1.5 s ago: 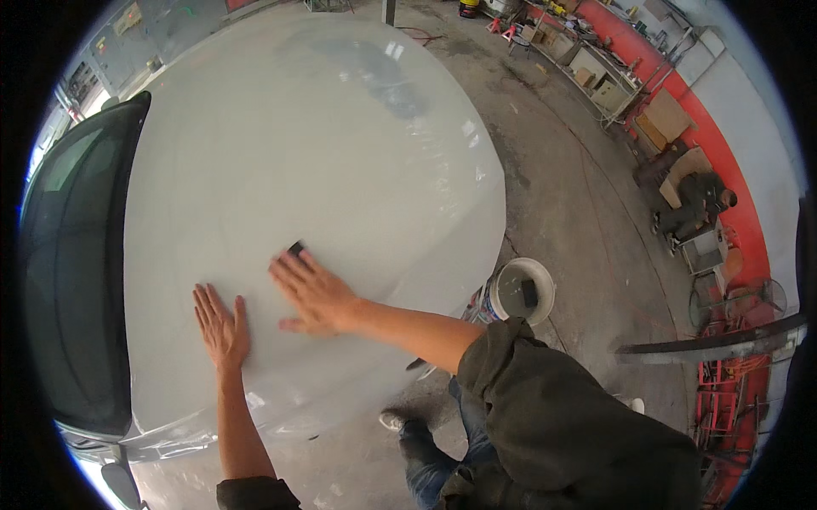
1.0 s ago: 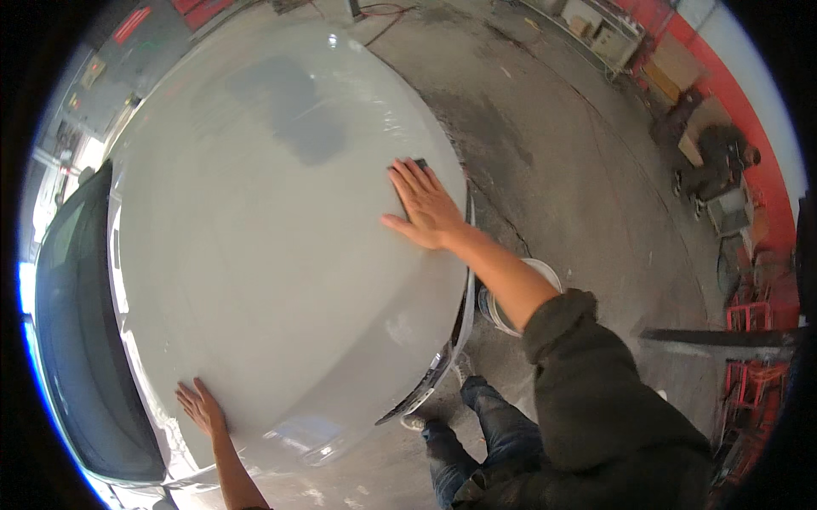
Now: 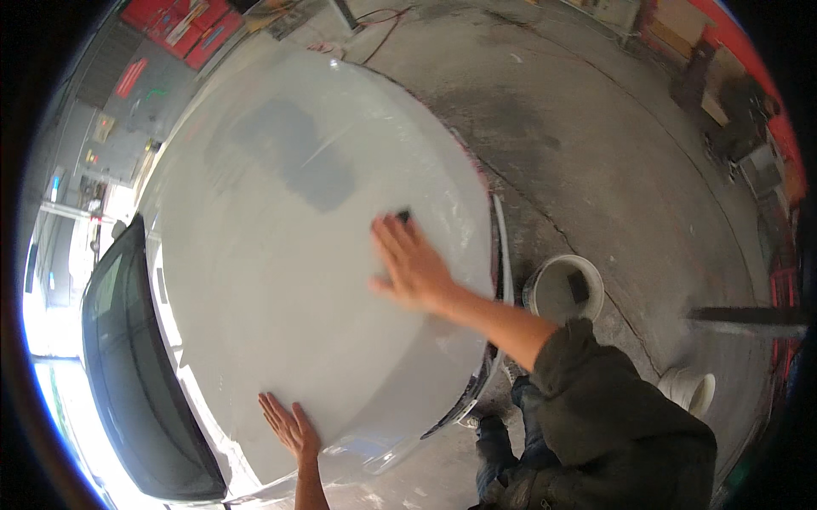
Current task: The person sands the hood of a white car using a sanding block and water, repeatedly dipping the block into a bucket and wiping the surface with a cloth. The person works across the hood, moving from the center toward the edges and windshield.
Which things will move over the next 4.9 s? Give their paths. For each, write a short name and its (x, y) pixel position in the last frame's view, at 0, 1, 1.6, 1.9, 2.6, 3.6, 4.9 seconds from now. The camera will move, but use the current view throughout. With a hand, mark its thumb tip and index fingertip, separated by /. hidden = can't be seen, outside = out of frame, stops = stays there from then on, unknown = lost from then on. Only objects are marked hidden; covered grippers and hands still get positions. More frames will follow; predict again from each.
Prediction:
black sanding block: (400, 236) (443, 337) (470, 309) (459, 250) (439, 194) (428, 197) (398, 140)
left hand: (293, 404)/(265, 394) (278, 402)/(254, 392) (280, 400)/(256, 391) (281, 404)/(257, 394) (299, 408)/(272, 397) (303, 409)/(273, 399) (273, 273)/(242, 276)
right hand: (374, 281)/(380, 228) (414, 367)/(430, 321) (431, 331)/(466, 291) (419, 276)/(452, 231) (416, 232)/(421, 179) (418, 241)/(408, 190) (386, 182)/(381, 137)

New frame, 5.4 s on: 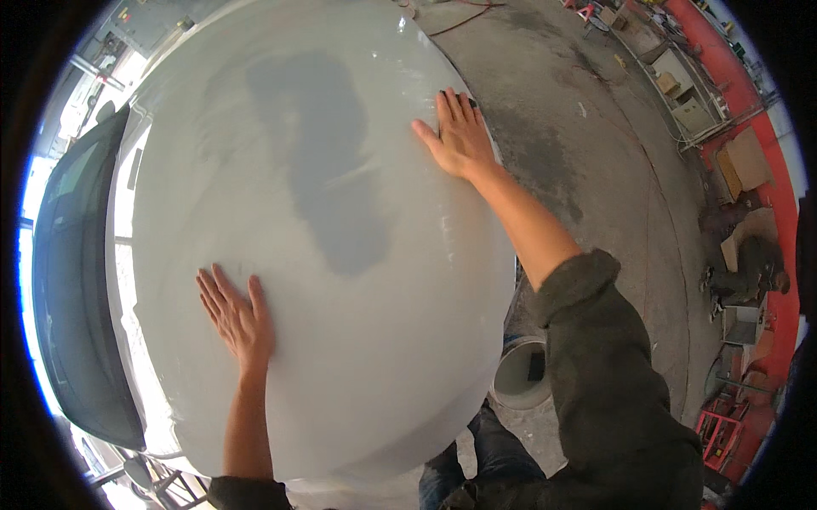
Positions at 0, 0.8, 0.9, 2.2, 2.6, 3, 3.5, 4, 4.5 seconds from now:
black sanding block: (460, 117) (412, 324) (415, 344) (239, 421) (363, 396) (218, 429) (319, 424) (329, 421) (205, 434)
left hand: (250, 280)/(211, 267) (253, 289)/(215, 277) (269, 301)/(231, 285) (252, 461)/(227, 459) (247, 463)/(235, 469) (247, 467)/(235, 467) (250, 472)/(237, 472) (253, 474)/(236, 474) (250, 469)/(234, 466)
right hand: (415, 126)/(444, 92) (399, 355)/(392, 298) (412, 378)/(399, 324) (289, 450)/(241, 426) (411, 434)/(354, 405) (265, 461)/(220, 434) (377, 466)/(317, 438) (387, 458)/(329, 438) (243, 465)/(204, 439)

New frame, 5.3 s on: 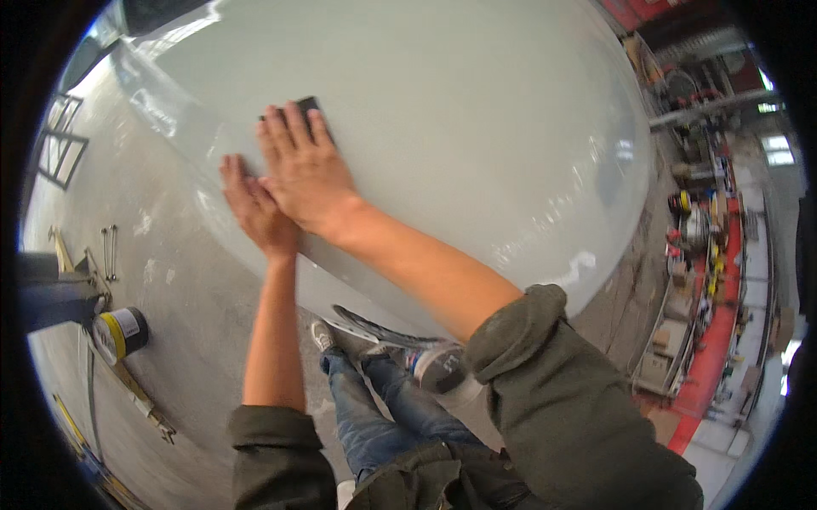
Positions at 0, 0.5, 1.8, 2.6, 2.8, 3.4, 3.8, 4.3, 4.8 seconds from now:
black sanding block: (296, 129) (536, 279) (185, 51) (269, 54) outside (241, 12) (231, 3) (213, 15) (203, 31)
left hand: (247, 183)/(233, 160) (232, 184)/(215, 161) (222, 249)/(206, 211) (180, 102)/(167, 86) unknown
right hand: (268, 187)/(266, 131) (504, 320)/(519, 278) (160, 81)/(172, 45) (253, 97)/(264, 48) (237, 24)/outside (219, 37)/(237, 11) (207, 27)/(226, 3) (199, 35)/(209, 13) (185, 57)/(206, 20)

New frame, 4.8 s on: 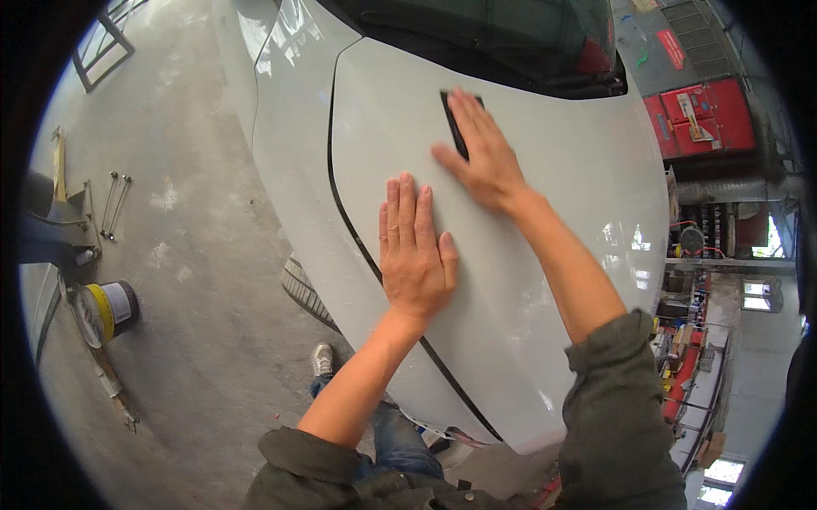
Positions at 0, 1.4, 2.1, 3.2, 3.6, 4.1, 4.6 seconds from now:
black sanding block: (466, 122) (423, 117) (453, 154) (545, 346) (539, 320) (542, 207) (547, 151)
left hand: (442, 232)/(424, 185) (442, 233)/(422, 183) (438, 216)/(416, 171) (510, 375)/(499, 350) (495, 284)/(514, 251) (445, 145)/(449, 102) (437, 138)/(447, 97)
right hand: (435, 146)/(461, 95) (404, 143)/(410, 92) (426, 171)/(431, 117) (518, 369)/(536, 326) (496, 350)/(526, 301) (509, 224)/(538, 188) (506, 160)/(538, 133)

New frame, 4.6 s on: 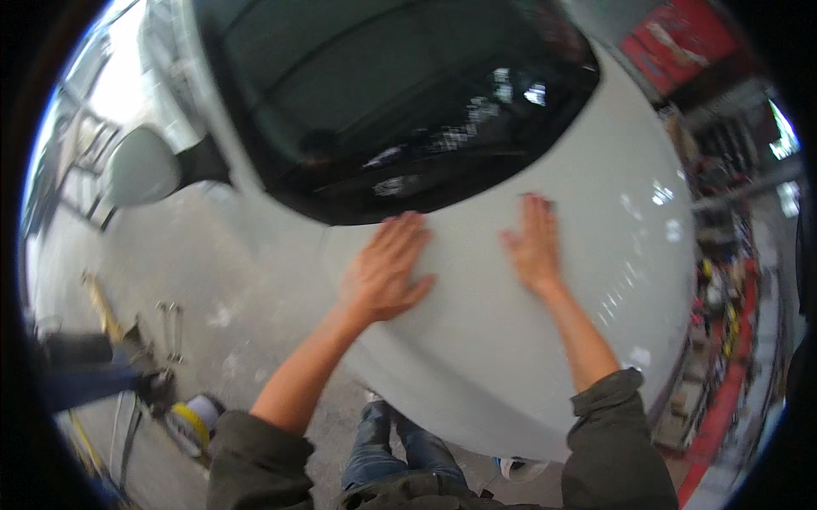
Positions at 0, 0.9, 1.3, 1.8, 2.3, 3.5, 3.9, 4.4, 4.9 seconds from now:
black sanding block: (539, 221) (509, 192) (499, 241) (498, 303) (528, 316) (499, 224) (580, 382) (577, 341) (583, 313)
left hand: (431, 275)/(428, 228) (423, 267)/(428, 227) (411, 264)/(415, 227) (410, 263)/(412, 225) (396, 252)/(401, 213) (394, 241)/(397, 207) (362, 235)/(369, 203) (353, 233)/(364, 201) (368, 232)/(374, 200)
right hand: (503, 245)/(526, 204) (474, 226)/(492, 179) (476, 274)/(479, 226) (482, 344)/(482, 286) (503, 360)/(512, 306) (466, 262)/(484, 209) (556, 409)/(570, 366) (556, 365)/(577, 322) (560, 341)/(579, 303)

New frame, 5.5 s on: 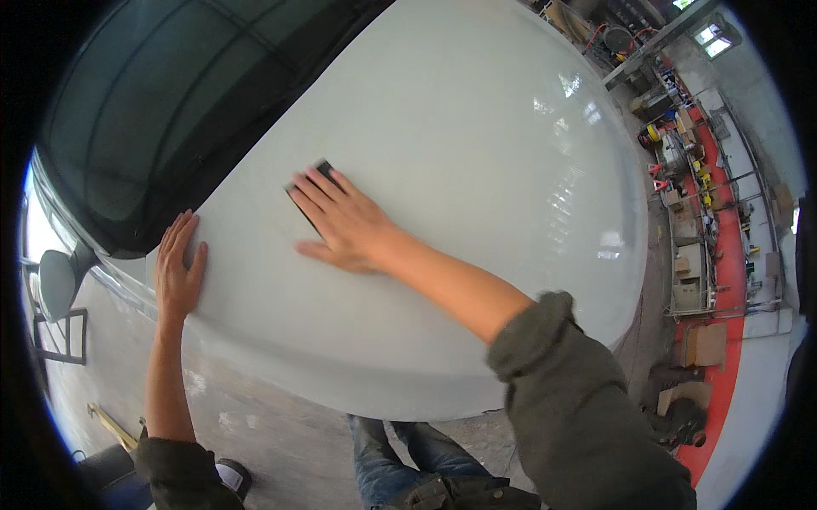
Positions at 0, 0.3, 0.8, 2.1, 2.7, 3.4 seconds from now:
black sanding block: (319, 195) (517, 309) (359, 280) (603, 401) (535, 412) (505, 386)
left hand: (199, 246)/(194, 217) (203, 248)/(196, 218) (194, 243)/(190, 217) (498, 314)/(509, 276) (559, 271)/(568, 236) unknown
right hand: (309, 251)/(307, 192) (488, 357)/(488, 299) (363, 349)/(347, 276) (617, 403)/(609, 398) (535, 410)/(535, 409) (515, 386)/(509, 383)

